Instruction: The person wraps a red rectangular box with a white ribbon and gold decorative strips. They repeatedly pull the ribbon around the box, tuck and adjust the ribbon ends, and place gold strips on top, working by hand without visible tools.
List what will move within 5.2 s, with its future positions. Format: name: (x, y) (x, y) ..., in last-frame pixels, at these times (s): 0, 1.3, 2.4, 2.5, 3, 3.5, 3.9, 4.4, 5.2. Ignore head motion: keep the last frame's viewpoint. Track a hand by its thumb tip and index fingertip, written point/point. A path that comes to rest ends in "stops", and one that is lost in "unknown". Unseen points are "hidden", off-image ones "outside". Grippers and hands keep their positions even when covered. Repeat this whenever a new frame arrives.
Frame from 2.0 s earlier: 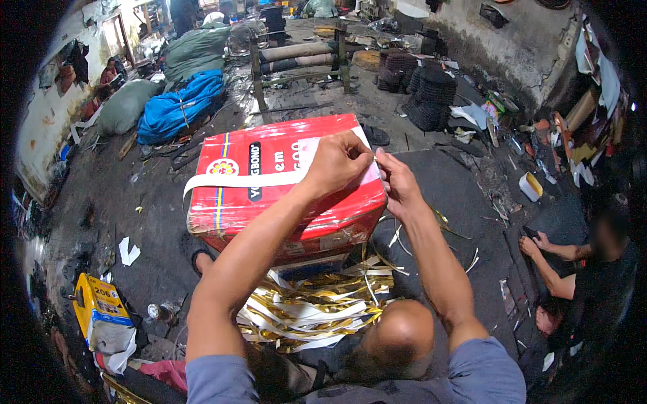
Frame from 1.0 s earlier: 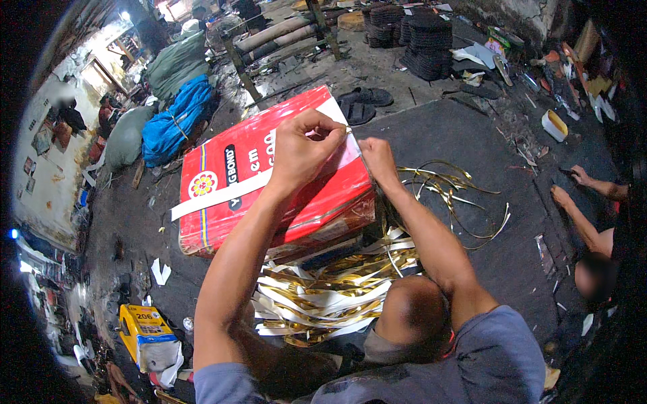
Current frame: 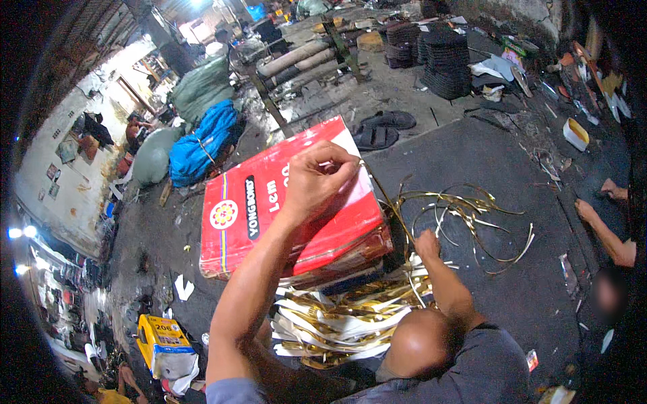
white and gold strip: hidden hidden (253, 206) (262, 205) (271, 205) (270, 205) (267, 203) (271, 204) (281, 198)
left hand: (348, 167)/(350, 165) (374, 226)/(385, 200) (201, 216)/(197, 203) (251, 193)/(242, 162) (353, 172)/(350, 167) (354, 175)/(351, 170) (360, 176)/(356, 170) (354, 171)/(352, 170) (368, 161)/(369, 161)
right hand: (416, 239)/(420, 238) (379, 290)/(382, 279) (341, 167)/(345, 155) (342, 167)/(345, 149) (366, 170)/(363, 156) (368, 173)/(364, 165) (372, 171)/(368, 159) (371, 164)/(378, 158) (391, 166)/(386, 169)

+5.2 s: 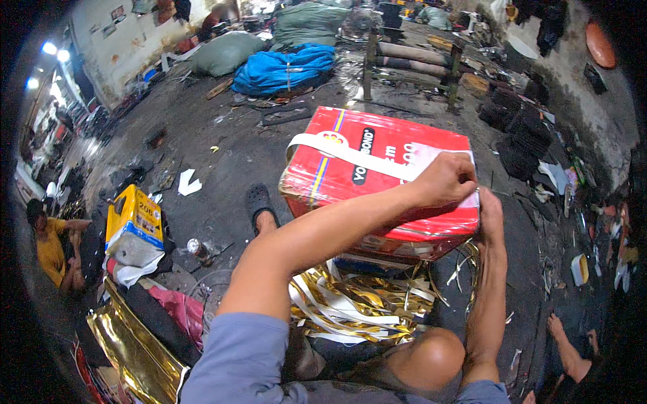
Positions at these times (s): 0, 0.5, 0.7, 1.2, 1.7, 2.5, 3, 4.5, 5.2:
white and gold strip: (372, 163) (379, 159) (377, 160) (378, 168) (380, 174) (459, 217) (453, 227) hidden hidden
left hand: (470, 184)/(468, 183) (477, 185)/(478, 180) (474, 182)/(474, 177) (466, 178)/(464, 178) (467, 182)/(463, 184) (470, 183)/(467, 183) (468, 186)/(470, 185) (419, 282)/(432, 272) (391, 245)/(393, 226)
right hand: (468, 196)/(463, 196) (487, 153)/(488, 161) (487, 157)/(488, 167) (467, 171)/(464, 178) (455, 198)/(451, 206) (431, 237)/(430, 241) (429, 266)/(434, 266) (398, 295)/(401, 283) (493, 261)/(501, 239)

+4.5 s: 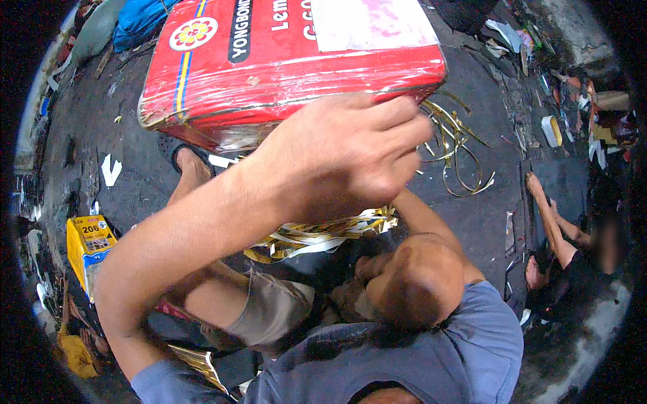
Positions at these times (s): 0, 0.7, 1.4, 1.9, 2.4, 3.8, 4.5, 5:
white and gold strip: hidden (358, 104) (254, 46) (264, 36) (264, 33) (273, 43) (407, 67) (391, 83)
left hand: (378, 171)/(394, 152) (312, 132)/(305, 100) (358, 15)/outside (396, 33)/(392, 26) (393, 29)/(388, 26) (413, 21)/(408, 25) (412, 22)/(408, 23) (405, 26)/(404, 25)
right hand: (361, 175)/(360, 161) (483, 123)/(487, 91) (393, 25)/(395, 9) (417, 39)/(419, 29) (415, 33)/(414, 25) outside/(416, 17) (373, 106)/(371, 109) (374, 129)/(374, 131)

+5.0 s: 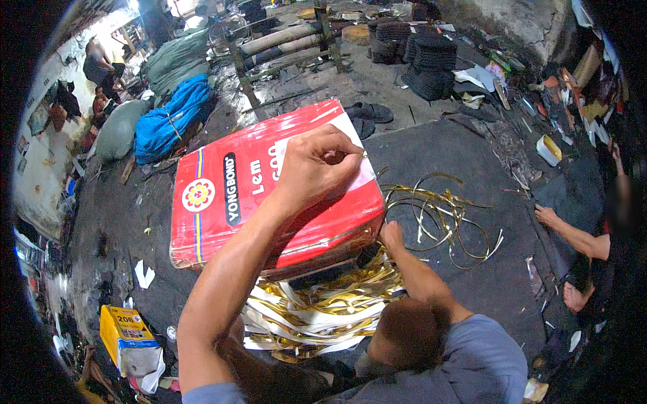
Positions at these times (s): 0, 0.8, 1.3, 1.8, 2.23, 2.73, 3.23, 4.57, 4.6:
white and gold strip: (378, 188) (384, 186) (398, 229) (432, 228) (429, 240) hidden hidden hidden hidden
white and gold strip: hidden hidden hidden hidden hidden (340, 310) (316, 326) (246, 207) (250, 208)
left hand: (354, 155)/(354, 154) (347, 165)/(352, 158) (361, 157)/(363, 150) (389, 198)/(384, 164) (313, 298)/(309, 301) (313, 307)/(304, 307) (335, 325)/(315, 297) (189, 197)/(180, 168) (213, 186)/(202, 149)
right hand: (380, 229)/(381, 231) (395, 232)/(399, 233) (414, 228)/(419, 229) (450, 233)/(455, 234) (458, 230)/(461, 225) (360, 306)/(357, 291) (341, 343)/(337, 328) (334, 164)/(345, 161) (336, 163)/(344, 157)

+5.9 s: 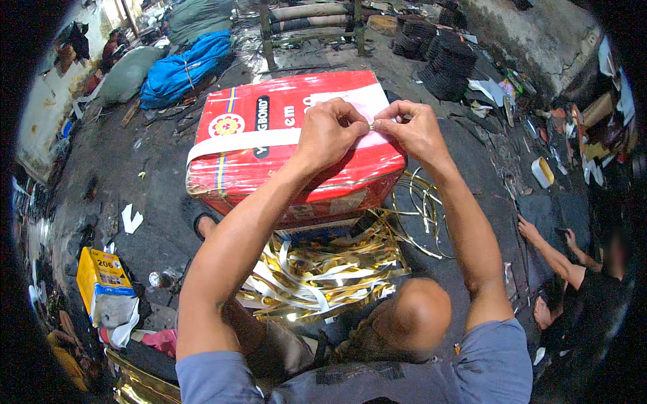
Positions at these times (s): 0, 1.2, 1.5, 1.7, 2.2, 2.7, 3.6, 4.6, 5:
white and gold strip: (271, 137) (265, 139) (275, 139) (270, 144) (278, 143) (382, 150) (376, 172) (436, 211) hidden
left hand: (364, 126)/(359, 125) (370, 115)/(369, 114) (381, 119)/(378, 119) (378, 122)/(376, 121) (382, 120)/(378, 121) (382, 123)/(381, 124) (373, 124)/(385, 121) (393, 140)/(395, 109) (375, 198)/(399, 172)
right hand: (377, 125)/(378, 119) (387, 92)/(382, 120) (377, 107)/(382, 109) (375, 102)/(379, 111) (376, 130)/(377, 137) (371, 199)/(371, 200) (384, 213)/(389, 213) (460, 222)/(464, 227) (326, 266)/(327, 260)

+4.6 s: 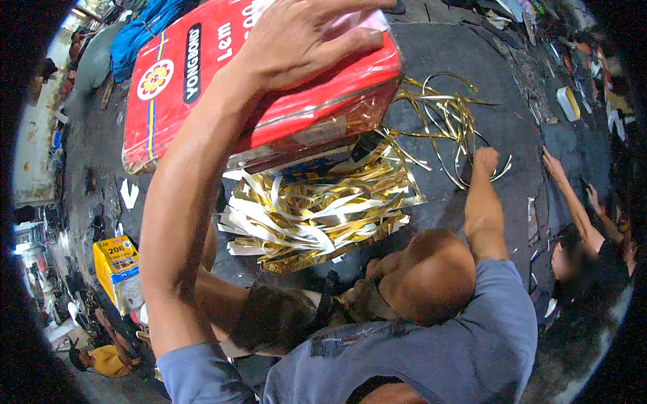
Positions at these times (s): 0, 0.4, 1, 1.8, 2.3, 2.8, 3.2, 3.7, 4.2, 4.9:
white and gold strip: hidden hidden (310, 209) (312, 240) (212, 89) (217, 77) (212, 67) (199, 70) stops
left hand: (376, 37)/outside (358, 124)/(391, 84) (305, 230)/(302, 176) (297, 278)/(295, 200) (146, 156)/(158, 164) (326, 20)/outside (338, 23)/(336, 16) (322, 23)/(321, 21) (312, 20)/(306, 23) (319, 14)/(319, 16)
right hand: (477, 141)/(482, 147) (328, 197)/(328, 190) (327, 220)/(325, 210) (435, 253)/(450, 223) outside/(429, 12) (338, 20)/(343, 3) (360, 23)/(361, 10) (345, 21)/(347, 12) (330, 8)/outside outside/(343, 16)

